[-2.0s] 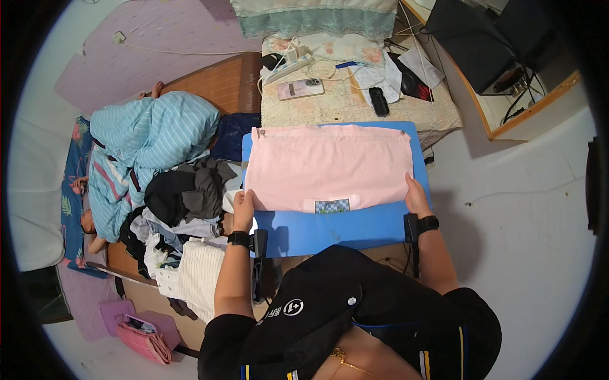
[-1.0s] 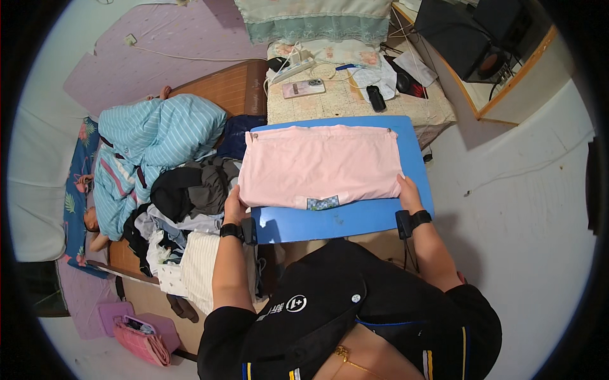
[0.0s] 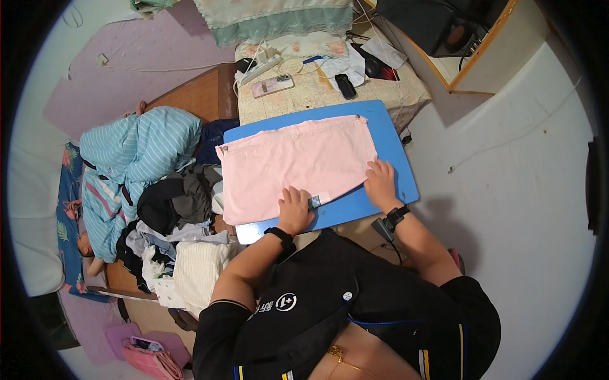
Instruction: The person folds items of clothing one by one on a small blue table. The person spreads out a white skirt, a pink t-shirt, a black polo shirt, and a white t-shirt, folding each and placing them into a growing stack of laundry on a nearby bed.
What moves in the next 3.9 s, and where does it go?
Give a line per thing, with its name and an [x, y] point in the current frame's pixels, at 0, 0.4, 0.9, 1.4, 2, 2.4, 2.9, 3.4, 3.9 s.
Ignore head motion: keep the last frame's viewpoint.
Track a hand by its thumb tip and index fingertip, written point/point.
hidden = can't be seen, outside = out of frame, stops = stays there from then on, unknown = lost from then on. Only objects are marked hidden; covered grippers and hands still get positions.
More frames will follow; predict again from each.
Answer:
pink t-shirt: [297, 166] [300, 153] [327, 165] [334, 167] [369, 153] [354, 149] [333, 163] [334, 161] [322, 154]
left hand: [306, 211]/[304, 194] [293, 161]/[291, 161] [312, 142]/[314, 129] [299, 139]/[306, 136] [321, 106]/[330, 109] [293, 135]/[300, 135] [303, 162]/[298, 146] [314, 169]/[305, 148] [290, 159]/[269, 149]
right hand: [369, 180]/[369, 174] [365, 183]/[363, 176] [349, 205]/[347, 197] [375, 178]/[374, 175] [421, 137]/[418, 130] [355, 182]/[343, 175] [349, 128]/[348, 125] [346, 116]/[347, 116] [351, 140]/[357, 138]

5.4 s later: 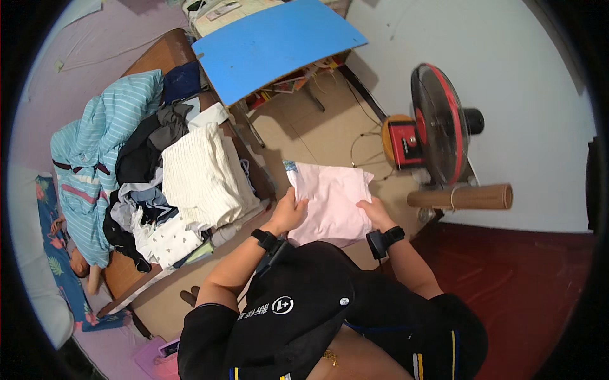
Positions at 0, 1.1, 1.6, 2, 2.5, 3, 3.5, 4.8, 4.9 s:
pink t-shirt: [329, 202] [146, 242] [138, 242] [152, 237] [144, 110] stops
black polo shirt: [120, 237] [120, 237] [120, 237] [115, 226] [109, 222] [118, 243] [236, 314] [351, 73] [353, 70]
left hand: [302, 201]/[298, 192] [122, 252]/[123, 247] [134, 251]/[132, 247] [106, 224]/[95, 225] [89, 221]/[89, 217] [75, 287]/[65, 279] [154, 343]/[152, 326] [303, 31]/[312, 45] [304, 33]/[314, 45]
right hand: [358, 204]/[354, 201] [140, 243]/[145, 235] [150, 246]/[150, 236] [152, 251]/[156, 244] [132, 249]/[135, 247] [87, 265]/[76, 252] [204, 362]/[204, 351] [391, 29]/[377, 35] [390, 22]/[375, 27]

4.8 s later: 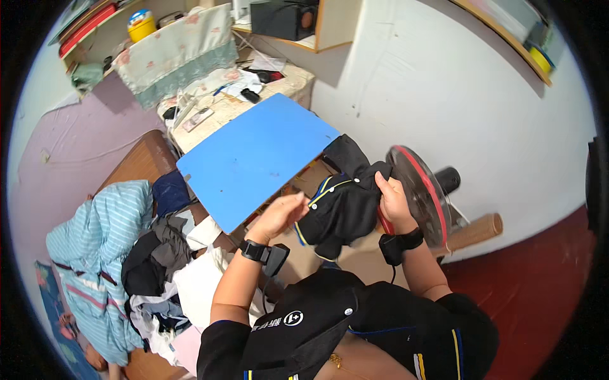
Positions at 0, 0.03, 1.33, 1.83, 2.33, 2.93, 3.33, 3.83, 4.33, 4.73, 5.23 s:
black polo shirt: [344, 202] [345, 198] [241, 130] [248, 143] [244, 146] [252, 145] [250, 148] [253, 153] [254, 154] [254, 152] [252, 146]
left hand: [302, 195]/[312, 206] [303, 193]/[313, 202] [192, 89]/[193, 95] [215, 153]/[203, 152] [253, 156]/[242, 146] [231, 172]/[224, 155] [230, 169]/[219, 156] [230, 184]/[226, 192] [220, 189]/[221, 190] [219, 186]/[212, 189] [253, 137]/[244, 125]
right hand: [379, 174]/[367, 182] [377, 166]/[364, 173] [267, 106]/[281, 114] [281, 108]/[281, 109] [270, 133]/[265, 130] [297, 100]/[301, 98] [295, 112]/[300, 108] [295, 124]/[299, 126] [303, 123]/[306, 125] [295, 114]/[295, 110] [256, 132]/[251, 121]

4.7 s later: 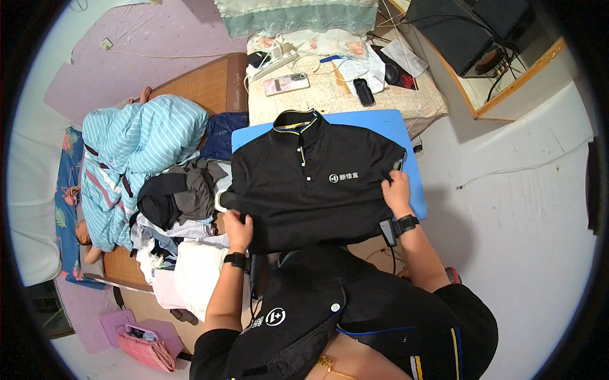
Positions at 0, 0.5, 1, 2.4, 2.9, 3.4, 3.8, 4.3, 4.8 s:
black polo shirt: [314, 185] [317, 173] [326, 157] [322, 168] [321, 175] [319, 179] [316, 180] [317, 183] [309, 185]
left hand: [248, 217]/[239, 215] [320, 182]/[318, 159] [323, 153]/[316, 132] [317, 164]/[309, 140] [286, 213]/[270, 185] [255, 210]/[230, 200] [249, 214]/[248, 217] [250, 220]/[246, 221] [243, 209]/[244, 210]
right hand: [387, 181]/[391, 175] [327, 175]/[330, 154] [358, 137]/[365, 121] [394, 155]/[405, 155] [403, 158]/[404, 163] [401, 157]/[401, 159] [395, 154]/[397, 154] [400, 149]/[398, 146] [353, 166]/[350, 147]

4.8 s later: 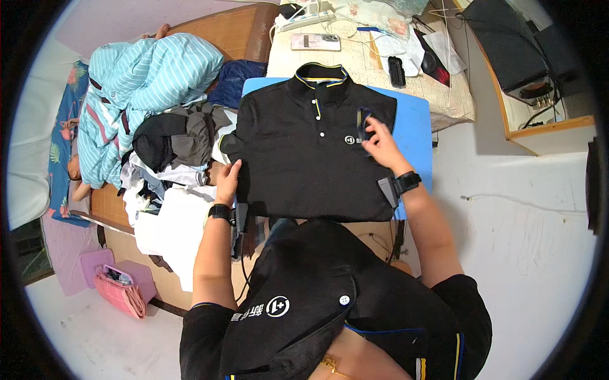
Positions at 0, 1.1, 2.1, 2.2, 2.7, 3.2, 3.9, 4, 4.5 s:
black polo shirt: [317, 150] [318, 143] [328, 142] [328, 142] [332, 141] [333, 144] [332, 162] [330, 166] [314, 186]
left hand: [238, 162]/[239, 164] [227, 133]/[227, 133] [299, 131]/[287, 107] [298, 133]/[287, 112] [291, 119]/[285, 96] [286, 132]/[274, 108] [259, 209]/[249, 209] [254, 208]/[246, 208] [228, 196]/[228, 200]
right hand: [369, 142]/[371, 120] [374, 134]/[384, 120] unknown

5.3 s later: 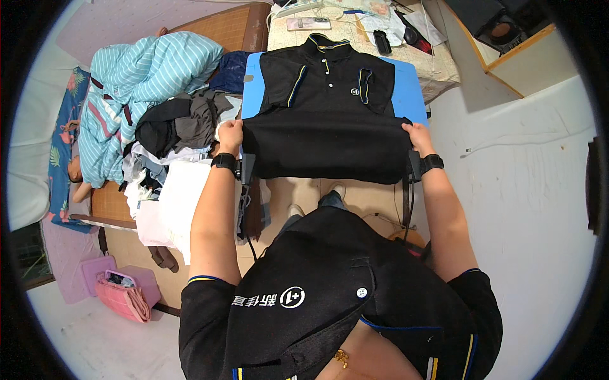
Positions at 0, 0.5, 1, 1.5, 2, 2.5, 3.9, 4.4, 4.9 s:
black polo shirt: [326, 112] [330, 111] [327, 115] [329, 115] [328, 122] [323, 120] [333, 52] [332, 60] [328, 65]
left hand: [240, 120]/[241, 126] [257, 147]/[252, 155] [250, 159]/[250, 163] [251, 178]/[247, 171] [271, 186]/[266, 191] [233, 158]/[238, 156] [248, 34]/[246, 36] [265, 82]/[260, 84] [254, 89]/[250, 93]
right hand: [402, 124]/[402, 128] [401, 146]/[401, 149] [400, 157]/[401, 163] [392, 176]/[392, 173] [379, 200]/[382, 196] [407, 169]/[402, 162] [408, 41]/[405, 41] [393, 90]/[398, 90] [401, 93]/[407, 98]

